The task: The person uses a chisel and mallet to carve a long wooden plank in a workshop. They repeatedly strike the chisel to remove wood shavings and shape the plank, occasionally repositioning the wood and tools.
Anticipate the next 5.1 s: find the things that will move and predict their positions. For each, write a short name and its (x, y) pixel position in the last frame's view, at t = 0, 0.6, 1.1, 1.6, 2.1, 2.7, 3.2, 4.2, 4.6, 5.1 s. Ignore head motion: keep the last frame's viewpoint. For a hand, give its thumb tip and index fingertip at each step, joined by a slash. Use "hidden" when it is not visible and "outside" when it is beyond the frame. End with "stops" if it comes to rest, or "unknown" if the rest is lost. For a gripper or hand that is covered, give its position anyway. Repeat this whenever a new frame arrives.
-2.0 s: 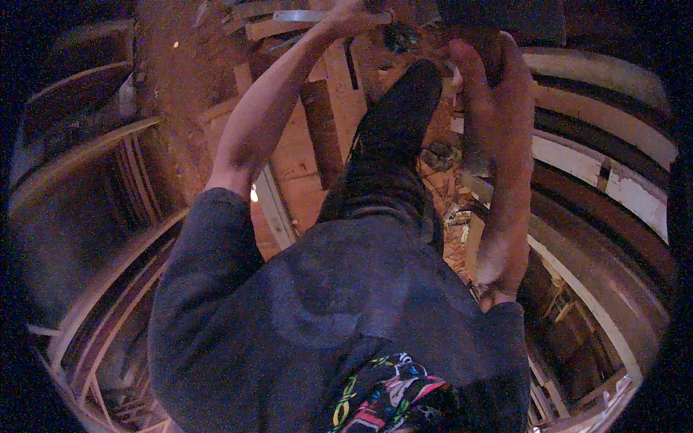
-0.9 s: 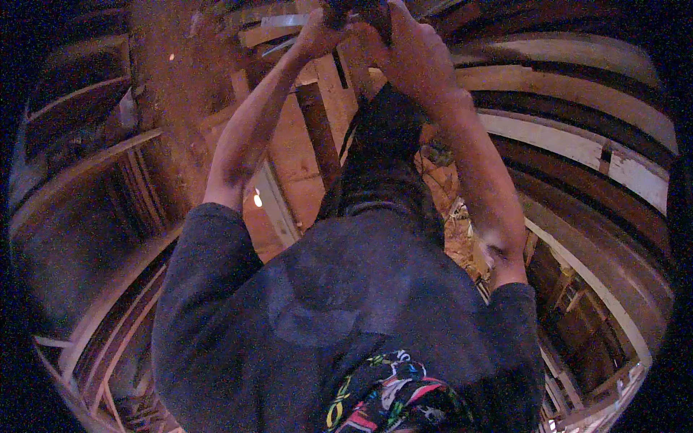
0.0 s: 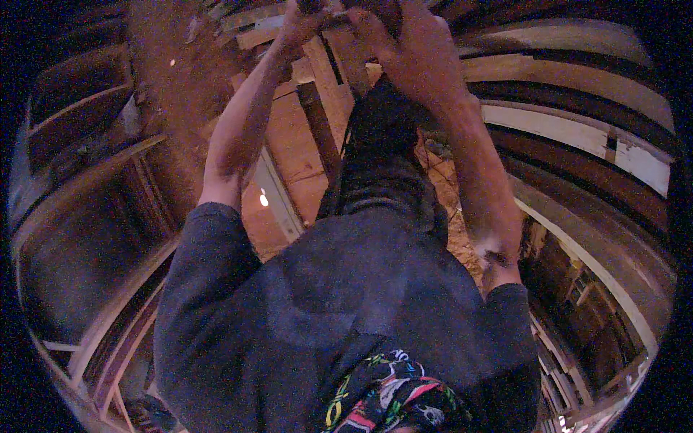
hatchet with a dark head and wooden handle: (383, 13) (395, 35) (363, 30) (389, 25) (352, 30) (434, 50) (360, 33) (339, 30) (362, 30) (407, 29)
chisel with a worn wooden handle: (310, 5) (309, 9) (326, 20) (312, 11) (325, 17) (339, 25) (326, 31) (302, 43) (296, 11) (325, 35)
left hand: (335, 17)/(334, 4) (336, 17)/(333, 3) (342, 28)/(343, 12) (334, 25)/(333, 8) (338, 33)/(334, 16) (356, 34)/(354, 16) (334, 31)/(330, 13) (323, 49)/(318, 29) (316, 27)/(314, 19) (339, 47)/(337, 40)
right hand: (354, 11)/(385, 3) (372, 53)/(394, 42) (341, 42)/(367, 20) (375, 38)/(400, 23) (348, 60)/(370, 38) (412, 54)/(429, 34) (353, 54)/(373, 32) (325, 51)/(349, 25) (347, 53)/(376, 38) (381, 41)/(408, 21)

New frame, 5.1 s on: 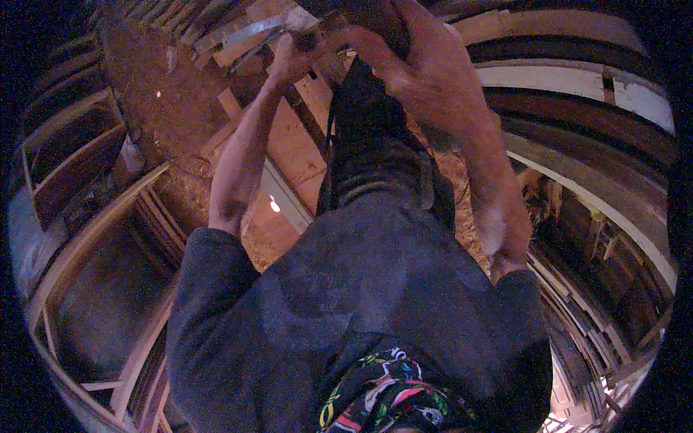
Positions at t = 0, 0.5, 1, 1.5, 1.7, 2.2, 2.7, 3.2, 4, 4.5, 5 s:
hatchet with a dark head and wooden handle: (379, 19) (366, 16) (410, 19) (435, 16) (400, 17) (351, 33) (356, 17) (369, 13) (379, 51) (319, 44) (297, 39)
chisel with a worn wooden handle: (304, 35) (310, 38) (318, 37) (334, 33) (326, 32) (308, 45) (287, 15) (318, 45) (297, 33) (291, 41) (285, 49)
left hand: (320, 45)/(317, 37) (327, 48)/(323, 27) (345, 37)/(339, 24) (353, 45)/(350, 30) (344, 47)/(341, 32) (329, 53)/(324, 41) (314, 27)/(310, 22) (332, 53)/(330, 44) (322, 30)/(318, 31) (311, 50)/(313, 33) (294, 49)/(296, 38)
right hand: (351, 38)/(381, 10) (346, 42)/(373, 15) (375, 29)/(405, 5) (377, 15)/outside (349, 22)/(373, 7) (331, 56)/(355, 27) (334, 47)/(358, 17) (336, 51)/(362, 29) (354, 88)/(387, 56) (314, 83)/(341, 48) (286, 72)/(314, 36)

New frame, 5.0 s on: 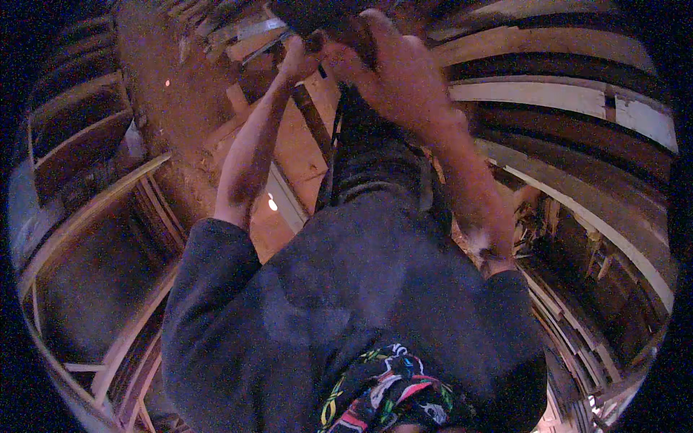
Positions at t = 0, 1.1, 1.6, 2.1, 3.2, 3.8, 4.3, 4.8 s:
hatchet with a dark head and wooden handle: (344, 24) (368, 34) (414, 20) (359, 11) (471, 150) (462, 181) (458, 179) (454, 173)
chisel with a worn wooden handle: (312, 42) hidden (330, 5) hidden outside outside outside outside
chisel with a mushroomed wooden handle: hidden hidden hidden hidden (336, 8) (336, 8) (323, 20) (276, 6)
left hand: (321, 42)/(324, 32) (347, 55)/(351, 43) (348, 16)/(343, 12) (341, 34)/(340, 13) outside (320, 2)/outside (313, 28)/(311, 14) (280, 24)/(274, 19)
right hand: (330, 53)/(360, 25) (356, 62)/(384, 45) (398, 43)/(421, 27) (347, 37)/(373, 18) (466, 148)/(464, 154) (465, 184)/(459, 192) (463, 184)/(457, 192) (458, 178)/(454, 187)

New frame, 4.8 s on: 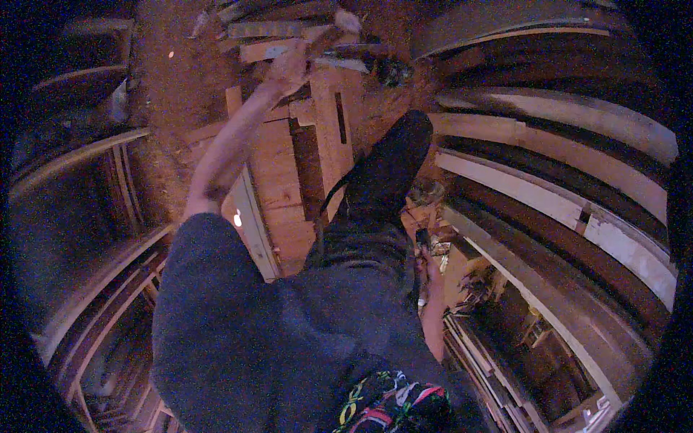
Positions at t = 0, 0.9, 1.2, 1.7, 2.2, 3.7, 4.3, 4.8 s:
hatchet with a dark head and wooden handle: (422, 249) (450, 232) (450, 229) (511, 170) (437, 45) (463, 190) (466, 177) (394, 57)
chisel with a mushroomed wooden handle: (318, 41) (352, 8) (369, 14) (390, 26) (380, 50) (357, 19) (372, 46) (348, 53)
left hand: (314, 62)/(310, 53) (370, 9)/(368, 1) (390, 18)/(386, 6) (410, 43)/(406, 20) (398, 62)/(400, 47) (380, 26)/(374, 22) (388, 54)/(383, 50) (368, 69)/(364, 58)
right hand: (425, 254)/(419, 260) (454, 214)/(450, 222) (455, 212)/(451, 220) (490, 171)/(491, 170) (425, 77)/(448, 69) (442, 201)/(444, 198) (445, 191)/(457, 185) (387, 91)/(416, 82)

